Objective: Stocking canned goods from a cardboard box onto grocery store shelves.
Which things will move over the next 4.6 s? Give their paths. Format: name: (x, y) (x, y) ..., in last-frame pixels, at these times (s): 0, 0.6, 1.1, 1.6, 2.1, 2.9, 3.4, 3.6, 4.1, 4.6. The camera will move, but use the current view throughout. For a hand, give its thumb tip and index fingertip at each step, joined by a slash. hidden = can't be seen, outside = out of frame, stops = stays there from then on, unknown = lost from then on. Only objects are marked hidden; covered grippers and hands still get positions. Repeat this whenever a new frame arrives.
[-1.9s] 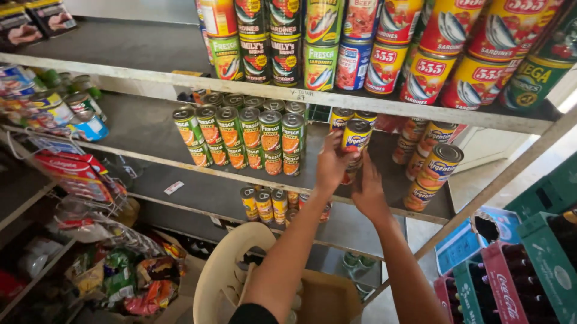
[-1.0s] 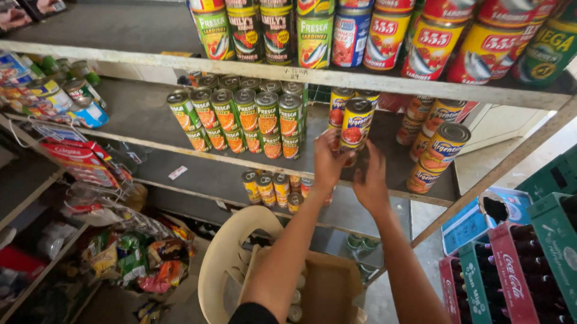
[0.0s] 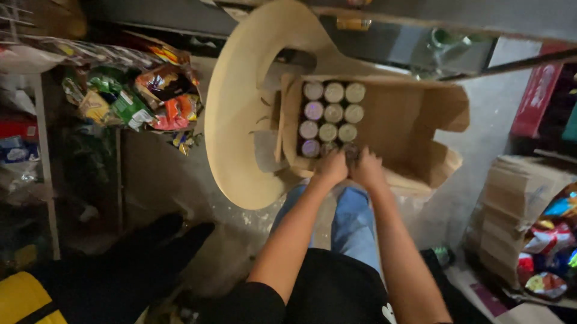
yellow Argentina can: (350, 151) (346, 150) (373, 159) outside hidden hidden hidden hidden hidden hidden
yellow Argentina can: (347, 133) (347, 133) (347, 133) (347, 133) (347, 133) (347, 133) (347, 133) (347, 133) (346, 132) (363, 142)
left hand: (343, 163)/(344, 153) (339, 155)/(341, 137) (360, 172)/(366, 143) outside/(537, 10) unknown
right hand: (352, 159)/(361, 148) (343, 155)/(353, 144) (371, 171)/(379, 148) outside unknown

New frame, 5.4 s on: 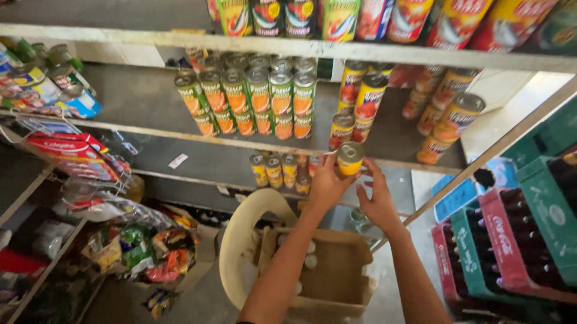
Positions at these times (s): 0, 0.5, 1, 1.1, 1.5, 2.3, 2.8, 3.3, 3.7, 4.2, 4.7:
yellow Argentina can: (341, 131) (341, 131) (341, 131) (337, 134) (332, 139) (335, 139) (343, 139) stops
yellow Argentina can: (349, 159) (385, 142) (377, 122) (363, 115) (344, 110) (344, 111) (351, 108) stops
yellow Argentina can: hidden hidden hidden hidden hidden hidden hidden (303, 282) (305, 287) (307, 284) (326, 273)
left hand: (359, 175)/(340, 150) (371, 156)/(366, 123) (351, 139)/(335, 119) (351, 140)/(334, 119) (347, 148)/(334, 118) (340, 136)/(333, 117) (320, 211)/(324, 208) (308, 291)/(309, 286) (297, 286)/(297, 274) (298, 288)/(302, 277) (319, 283)/(325, 258)
right hand: (354, 188)/(364, 159) (379, 152)/(391, 139) (365, 130)/(399, 105) (349, 123)/(384, 93) (334, 121)/(359, 85) (338, 127)/(366, 92) (327, 224)/(325, 208) (311, 292)/(312, 287) (309, 299)/(314, 293) (312, 283)/(315, 283) (341, 275)/(345, 276)

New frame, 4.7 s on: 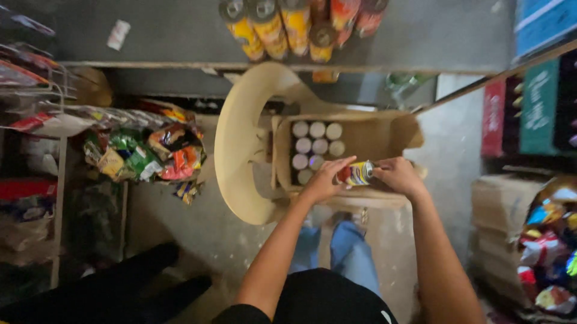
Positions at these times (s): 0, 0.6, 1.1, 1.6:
yellow Argentina can: (355, 173) (517, 27) outside outside
left hand: (347, 187)/(354, 156) (487, 73)/(513, 2) (480, 27)/outside (452, 33)/outside
right hand: (374, 171)/(378, 170) (490, 76)/(533, 21) outside outside

